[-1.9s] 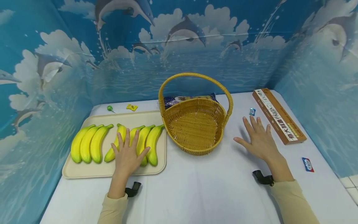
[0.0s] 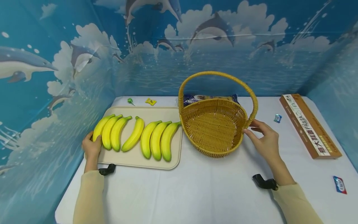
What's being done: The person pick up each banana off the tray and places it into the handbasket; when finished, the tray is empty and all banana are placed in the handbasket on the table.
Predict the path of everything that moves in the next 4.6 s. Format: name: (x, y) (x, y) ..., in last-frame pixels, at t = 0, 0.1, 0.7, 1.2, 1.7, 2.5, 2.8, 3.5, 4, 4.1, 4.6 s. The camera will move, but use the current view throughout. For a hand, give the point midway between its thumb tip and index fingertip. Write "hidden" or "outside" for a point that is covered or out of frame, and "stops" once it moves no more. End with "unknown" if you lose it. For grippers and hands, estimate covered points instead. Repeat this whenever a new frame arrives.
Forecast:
yellow banana: (99, 128) (98, 128) (117, 117) (191, 114) (201, 113) (201, 115) stops
left hand: (100, 134) (100, 134) (118, 124) (189, 120) (202, 116) (202, 117) (202, 117) (142, 117) (108, 124) (108, 125) (109, 131)

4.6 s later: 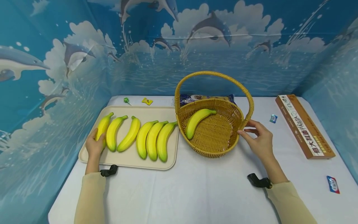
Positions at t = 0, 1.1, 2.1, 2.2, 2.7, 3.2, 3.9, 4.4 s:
yellow banana: (103, 127) (150, 122) (208, 119) (207, 119) (207, 122) (207, 128) stops
left hand: (104, 131) (152, 127) (209, 121) (209, 122) (208, 123) (208, 120) (120, 119) (114, 125)

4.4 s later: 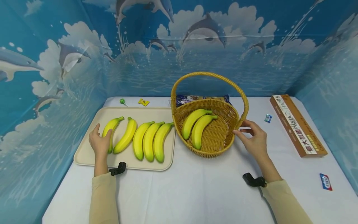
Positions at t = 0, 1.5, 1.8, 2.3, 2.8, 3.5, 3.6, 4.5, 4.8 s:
yellow banana: (109, 129) (154, 120) (192, 122) (211, 125) (210, 127) (212, 131) stops
left hand: (110, 127) (157, 121) (195, 121) (215, 124) (215, 125) (215, 124) (209, 125) (126, 124) (129, 129)

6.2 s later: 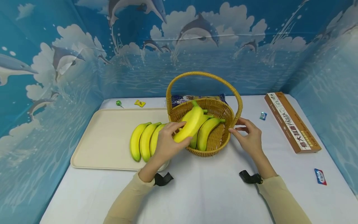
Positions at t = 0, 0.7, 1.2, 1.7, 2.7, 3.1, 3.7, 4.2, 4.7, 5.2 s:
yellow banana: (192, 124) (216, 130) (216, 136) stops
yellow banana: (135, 139) (135, 139) (135, 139) (135, 139) (135, 137) (133, 134) (179, 120) (186, 111) (186, 111) (184, 113)
left hand: (194, 130) (219, 134) (216, 137) (154, 126) (142, 132) (141, 130) (186, 117) (194, 109) (193, 109) (194, 113)

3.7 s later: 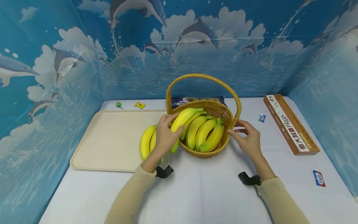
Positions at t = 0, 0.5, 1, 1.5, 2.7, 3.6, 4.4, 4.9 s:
yellow banana: (179, 121) (186, 112) (185, 113) stops
yellow banana: (145, 142) (145, 142) (145, 142) (145, 142) (145, 142) (143, 132) (188, 120) (192, 119)
left hand: (186, 119) (193, 111) (193, 111) (193, 114) (150, 134) (149, 128) (196, 115) (199, 117)

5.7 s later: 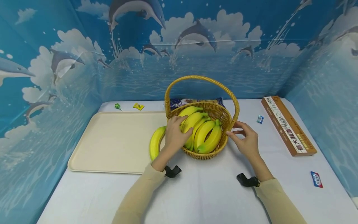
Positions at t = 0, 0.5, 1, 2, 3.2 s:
yellow banana: (154, 142) (154, 142) (154, 142) (149, 135) (201, 123)
left hand: (195, 122) (153, 124) (155, 129) (154, 130) (208, 120)

